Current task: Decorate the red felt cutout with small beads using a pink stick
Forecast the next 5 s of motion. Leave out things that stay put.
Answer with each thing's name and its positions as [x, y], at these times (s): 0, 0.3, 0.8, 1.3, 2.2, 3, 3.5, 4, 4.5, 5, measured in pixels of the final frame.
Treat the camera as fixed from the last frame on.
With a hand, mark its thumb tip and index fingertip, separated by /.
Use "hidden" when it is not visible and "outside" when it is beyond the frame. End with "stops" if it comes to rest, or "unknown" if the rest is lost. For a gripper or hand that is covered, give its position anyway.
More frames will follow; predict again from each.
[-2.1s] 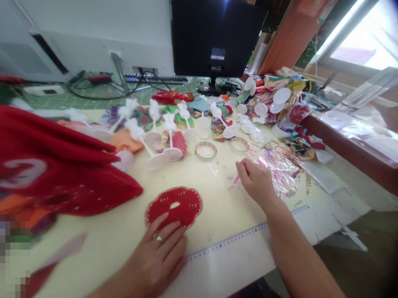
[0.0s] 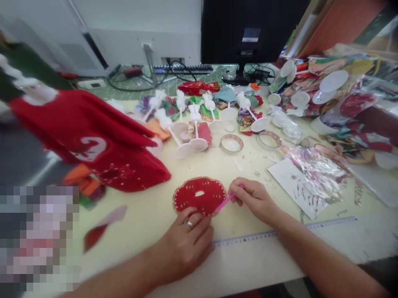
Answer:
pink stick: [226, 201] [225, 202] [226, 200] [228, 201] [237, 195] [237, 194] [240, 192] stops
red felt cutout with gold trim: [200, 196] [200, 196] [199, 196] [200, 196] [199, 196] [200, 199] [200, 200] [204, 201] [207, 204] [216, 223]
left hand: [210, 241]/[214, 231] [210, 241]/[214, 231] [211, 241]/[214, 230] [215, 241]/[216, 227] [214, 243]/[216, 228] [216, 249]/[218, 230] [200, 222]/[205, 214] [204, 222]/[197, 216] [222, 258]/[221, 222] [207, 242]/[200, 239]
right hand: [231, 187]/[231, 197] [231, 186]/[231, 197] [231, 185]/[232, 196] [232, 186]/[234, 198] [246, 180]/[244, 192] [245, 179]/[243, 191] [249, 177]/[245, 188] stops

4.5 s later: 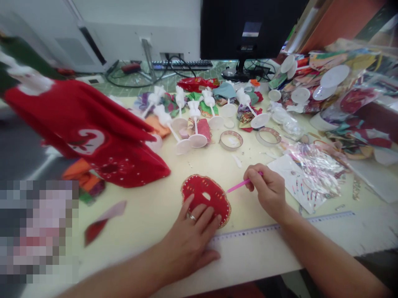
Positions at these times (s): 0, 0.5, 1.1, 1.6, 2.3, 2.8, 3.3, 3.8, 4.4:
pink stick: [240, 185] [239, 185] [239, 184] [239, 184] [237, 175] [237, 175] [238, 169] [238, 167] [241, 165]
red felt cutout with gold trim: [206, 199] [215, 217] [213, 215] [213, 206] [210, 203] [210, 203] [210, 198] stops
left hand: [220, 251]/[220, 217] [205, 235]/[199, 233] [203, 224]/[203, 214] [206, 227]/[203, 213] [215, 250]/[216, 231] [212, 233]/[211, 207] [212, 227]/[211, 206] [210, 228]/[211, 210] [211, 224]/[210, 200]
right hand: [249, 171]/[245, 181] [248, 171]/[246, 182] [249, 170]/[247, 181] [249, 170]/[247, 180] [246, 169]/[240, 174] [245, 170]/[239, 174] [247, 167]/[240, 169] [246, 169]/[241, 167] [248, 167]/[241, 165]

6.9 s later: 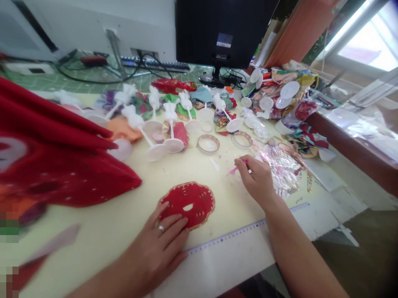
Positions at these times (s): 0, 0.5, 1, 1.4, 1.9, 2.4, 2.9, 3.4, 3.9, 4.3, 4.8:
pink stick: [236, 169] [235, 169] [232, 176] [203, 202] [200, 210] stops
left hand: [188, 246]/[190, 233] [188, 246]/[190, 234] [179, 237]/[187, 227] [181, 231]/[184, 222] [182, 230]/[185, 225] [179, 231]/[184, 234] [176, 229]/[180, 234] stops
right hand: [238, 161]/[238, 168] [238, 161]/[239, 168] [242, 160]/[237, 170] [211, 182]/[211, 197] [207, 191]/[207, 205] [206, 192]/[206, 206] [207, 191]/[206, 204] [209, 188]/[207, 202] [208, 190]/[207, 203] stops

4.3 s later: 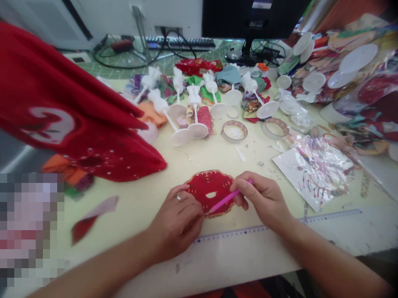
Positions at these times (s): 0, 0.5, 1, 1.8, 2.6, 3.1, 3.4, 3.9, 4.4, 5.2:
pink stick: [228, 198] [228, 198] [229, 197] [229, 198] [245, 200] [243, 202] [245, 202] [240, 206] [239, 206] [231, 207]
left hand: [200, 214]/[204, 218] [200, 214]/[204, 218] [198, 214]/[204, 219] [198, 213]/[202, 217] [185, 216]/[183, 228] [204, 218]/[201, 227] [212, 217]/[209, 225] [212, 214]/[209, 222] [217, 213]/[209, 221] [218, 210]/[211, 219]
right hand: [238, 181]/[236, 195] [238, 182]/[236, 196] [239, 181]/[236, 195] [240, 180]/[236, 192] [247, 177]/[253, 194] [247, 179]/[254, 196] [247, 180]/[253, 195] [242, 187]/[247, 200] [242, 187]/[246, 200] [234, 192]/[234, 200]

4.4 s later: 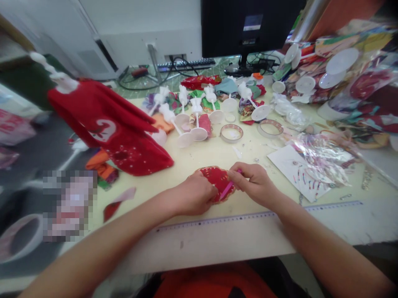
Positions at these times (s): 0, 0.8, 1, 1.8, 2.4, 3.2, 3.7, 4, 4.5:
pink stick: [228, 189] [223, 190] [222, 190] [223, 189] [223, 189] stops
left hand: [214, 198]/[206, 205] [214, 196]/[208, 203] [214, 197]/[206, 203] [213, 200]/[211, 203] [205, 217]/[208, 220] stops
right hand: [229, 172]/[235, 184] [223, 177]/[226, 186] [223, 177]/[226, 186] [223, 176]/[226, 185] [221, 175]/[226, 185] [220, 175]/[227, 186] [219, 174]/[226, 185] stops

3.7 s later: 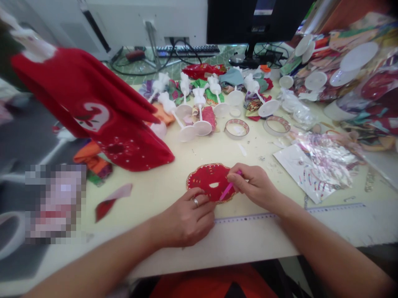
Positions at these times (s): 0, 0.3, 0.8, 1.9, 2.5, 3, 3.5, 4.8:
pink stick: [228, 189] [228, 189] [228, 187] [258, 159] [260, 157] [217, 170] [208, 175] [207, 176]
left hand: [212, 219]/[212, 219] [213, 219]/[212, 220] [212, 220]/[213, 218] [212, 221]/[217, 215] [208, 206]/[214, 204] [211, 207]/[215, 205] [211, 210]/[214, 206] [213, 206]/[217, 206]
right hand: [228, 174]/[234, 185] [227, 172]/[233, 183] [228, 171]/[233, 182] [275, 142]/[265, 154] [282, 139]/[273, 151] [223, 183]/[218, 181] [216, 191]/[212, 187] [215, 191]/[212, 189]

